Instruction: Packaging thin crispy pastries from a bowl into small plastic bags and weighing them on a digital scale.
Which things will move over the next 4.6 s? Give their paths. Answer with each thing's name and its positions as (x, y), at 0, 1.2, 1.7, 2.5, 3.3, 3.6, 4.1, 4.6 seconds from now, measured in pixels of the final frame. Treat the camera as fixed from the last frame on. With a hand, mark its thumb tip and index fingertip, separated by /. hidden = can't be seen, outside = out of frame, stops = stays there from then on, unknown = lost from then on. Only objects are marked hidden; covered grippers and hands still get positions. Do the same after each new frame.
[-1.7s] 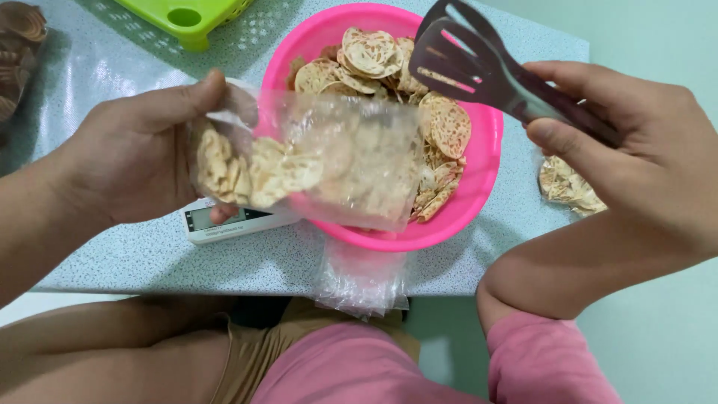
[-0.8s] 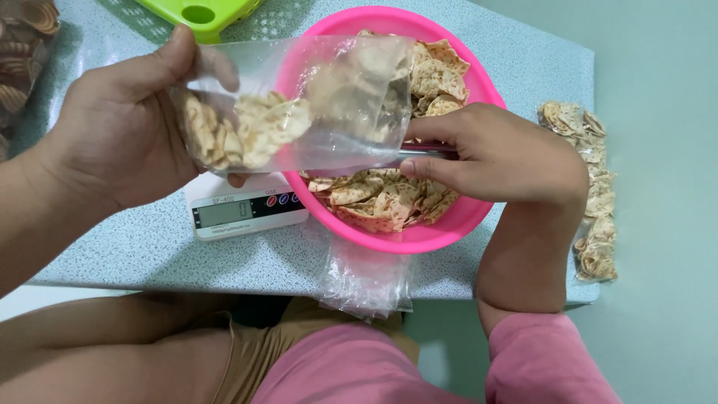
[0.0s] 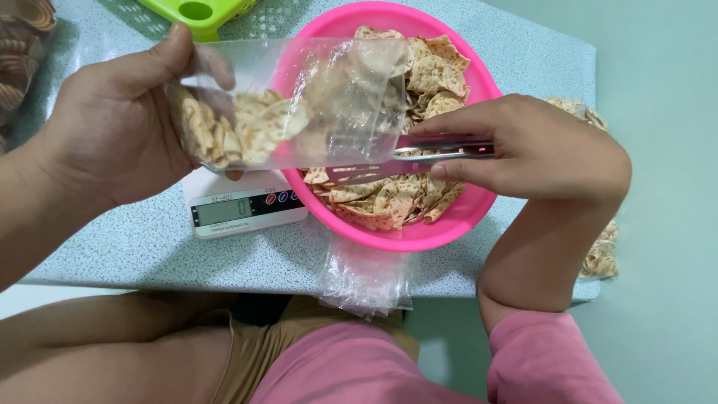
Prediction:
metal slotted tongs: (432, 149) (413, 168) (418, 143) (416, 152) (418, 164) (416, 149) (514, 99) (489, 114)
clear plastic bag partly filled with crisps: (287, 105) (287, 109) (286, 109) (287, 110) (286, 109) (281, 101) (276, 92) (272, 96)
left hand: (183, 29)/(229, 83) (185, 28)/(230, 85) (181, 27)/(228, 84) (186, 29)/(230, 85) (186, 31)/(229, 86) (174, 23)/(220, 80) (174, 26)/(217, 73) (171, 33)/(210, 69)
right hand: (432, 173)/(407, 140) (391, 181)/(408, 144) (422, 160)/(407, 136) (420, 163)/(402, 143) (417, 174)/(401, 156) (430, 160)/(401, 142) (533, 124)/(511, 95) (511, 135)/(479, 114)

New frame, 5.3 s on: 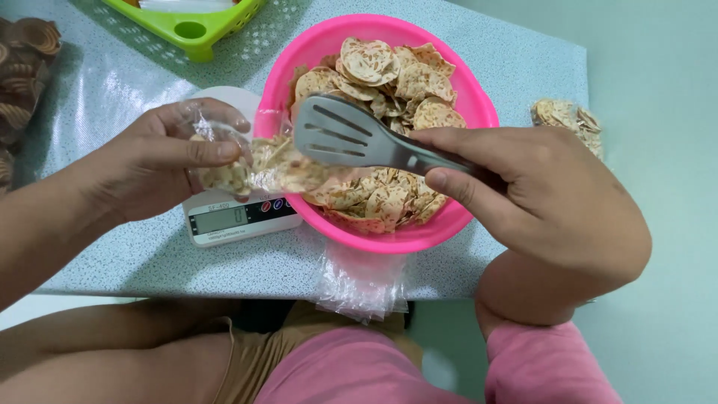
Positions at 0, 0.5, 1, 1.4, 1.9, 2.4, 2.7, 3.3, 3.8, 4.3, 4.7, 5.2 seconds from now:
metal slotted tongs: (409, 155) (466, 135) (427, 71) (576, 57) (586, 46) (502, 107) (519, 128) (481, 140) (465, 145) (498, 135) (534, 120) (511, 177)
clear plastic bag partly filled with crisps: (267, 157) (277, 143) (287, 139) (333, 133) (347, 119) (361, 243) (334, 222) (314, 223) (316, 223) (311, 220) (312, 213) (306, 219)
left hand: (230, 154)/(240, 128) (231, 149)/(231, 141) (241, 145)/(239, 135) (262, 195)/(293, 130) (263, 163)/(278, 114) (304, 261)/(320, 229) (288, 255)/(293, 217) (278, 246)/(276, 225) (280, 244)/(277, 222) (277, 242)/(274, 226) (272, 245)/(263, 227) (273, 249)/(257, 228)
right hand: (440, 177)/(415, 135) (493, 156)/(463, 108) (377, 145)/(380, 86) (462, 103)/(502, 47) (482, 110)/(518, 52) (435, 219)/(434, 161) (567, 158)/(449, 104) (445, 164)/(457, 135) (429, 165)/(437, 148) (498, 145)/(484, 127) (532, 146)/(524, 101) (508, 205)/(496, 156)

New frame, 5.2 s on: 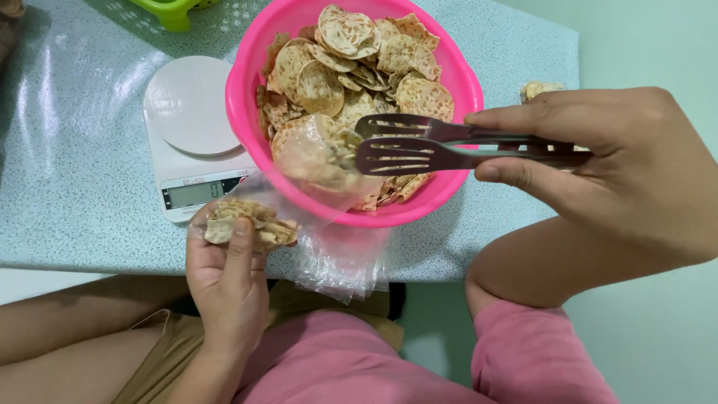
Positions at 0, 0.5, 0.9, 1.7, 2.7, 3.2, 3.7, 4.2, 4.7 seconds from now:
metal slotted tongs: (482, 146) (464, 182) (464, 183) (442, 110) (379, 257) (376, 258) (507, 263) (318, 217) (296, 220)
clear plastic bag partly filled with crisps: (280, 196) (284, 229) (303, 241) (294, 226) (273, 223) (276, 222) (276, 220) (268, 233) (276, 243)
left hand: (244, 225)/(229, 205) (255, 231)/(247, 206) (254, 230)/(263, 204) (251, 226)/(271, 206) (230, 210)/(274, 210) (237, 212)/(277, 212) (237, 214)/(277, 215) (255, 220)/(287, 208) (265, 231)/(299, 215)
right hand: (479, 175)/(468, 124) (455, 209)/(434, 164) (471, 211)/(445, 155) (444, 131)/(426, 105) (377, 234)/(368, 232) (369, 242)/(369, 235) (396, 245)/(423, 251) (323, 236)/(319, 240) (331, 249)/(331, 258)

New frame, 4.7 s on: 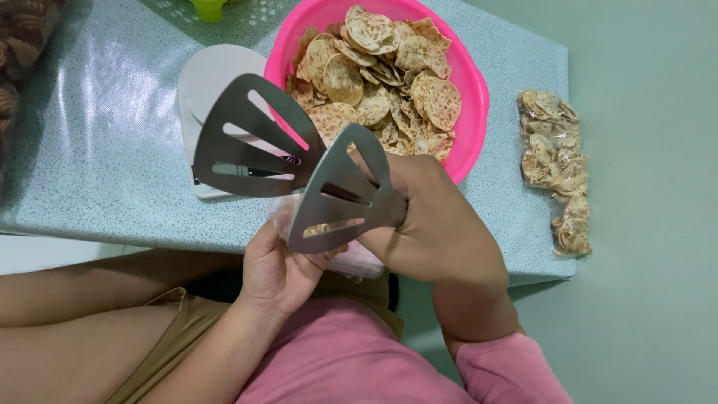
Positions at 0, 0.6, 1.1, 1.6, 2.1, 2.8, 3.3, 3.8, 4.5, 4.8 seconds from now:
metal slotted tongs: (337, 185) (384, 121) (454, 64) (400, 73) (451, 38) (541, 43) (536, 42) (533, 42) (519, 39) (549, 37)
clear plastic bag partly filled with crisps: (297, 222) (309, 205) (303, 160) (319, 189) (339, 177) (381, 150) (392, 131) (396, 129) (433, 161) (402, 143)
left hand: (289, 209)/(319, 197) (287, 200)/(327, 181) (268, 163)/(263, 145) (298, 183)/(307, 154) (287, 191)/(305, 170) (345, 214)/(343, 204) (321, 212)/(326, 202) (290, 188)/(291, 180) (446, 89)/(477, 97) (317, 132)/(334, 98)
right hand: (365, 214)/(368, 219) (366, 186)/(360, 160) (355, 132)/(381, 100) (338, 146)/(358, 130) (368, 112)/(387, 91) (434, 65)/(463, 40) (465, 43)/(516, 66) (450, 44)/(475, 60) (429, 76)/(441, 52) (449, 55)/(470, 38)

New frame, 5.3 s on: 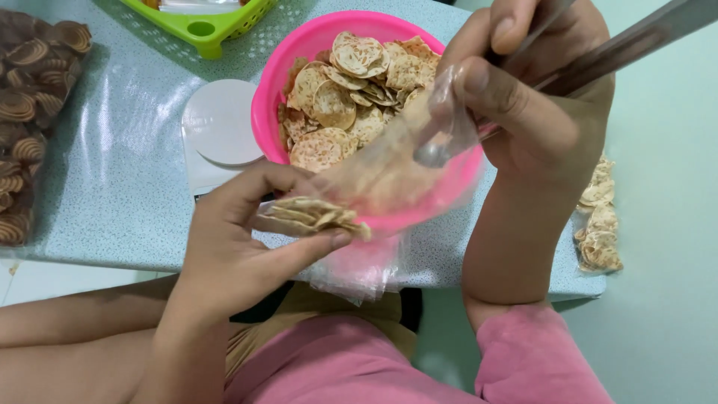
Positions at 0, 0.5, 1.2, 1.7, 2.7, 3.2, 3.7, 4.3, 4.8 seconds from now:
metal slotted tongs: (561, 62) (548, 35) (584, 49) (512, 76) (469, 118) (467, 110) (504, 80) (464, 98) (469, 124)
clear plastic bag partly filled with crisps: (370, 180) (298, 112) (299, 269) (328, 259) (306, 201) (309, 199) (311, 199) (309, 203) (307, 204)
large round crisp: hidden hidden hidden hidden hidden hidden (389, 93) (336, 57) (336, 57)
left hand: (344, 237)/(313, 194) (241, 160)/(272, 143) (264, 234)/(295, 218) (283, 239)/(303, 218) (272, 216)/(307, 203) stops
right hand: (465, 73)/(502, 45) (471, 47)/(484, 33) (590, 23)/(512, 34) (519, 94)/(472, 58) (446, 143)/(423, 93) (450, 126)/(434, 93) (494, 100)/(491, 65) (449, 117)/(440, 74) (457, 142)/(434, 112)

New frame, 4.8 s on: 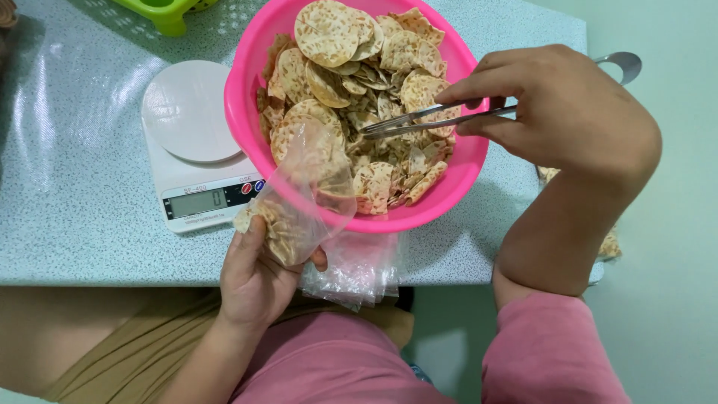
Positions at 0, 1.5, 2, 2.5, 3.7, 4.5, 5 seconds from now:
metal slotted tongs: (477, 110) (507, 118) (500, 149) (478, 149) (486, 167) (507, 118) (506, 150)
left hand: (258, 219)/(297, 199) (280, 244)/(275, 199) (282, 243)/(279, 211) (282, 242)/(278, 208) (294, 260)/(259, 216) (267, 239)/(283, 195) (277, 238)/(289, 200)
right hand: (463, 130)/(438, 97) (501, 145)/(485, 99) (472, 160)/(484, 137) (476, 171)/(453, 138) (498, 186)/(466, 148) (514, 149)/(488, 101) (498, 177)/(473, 135)

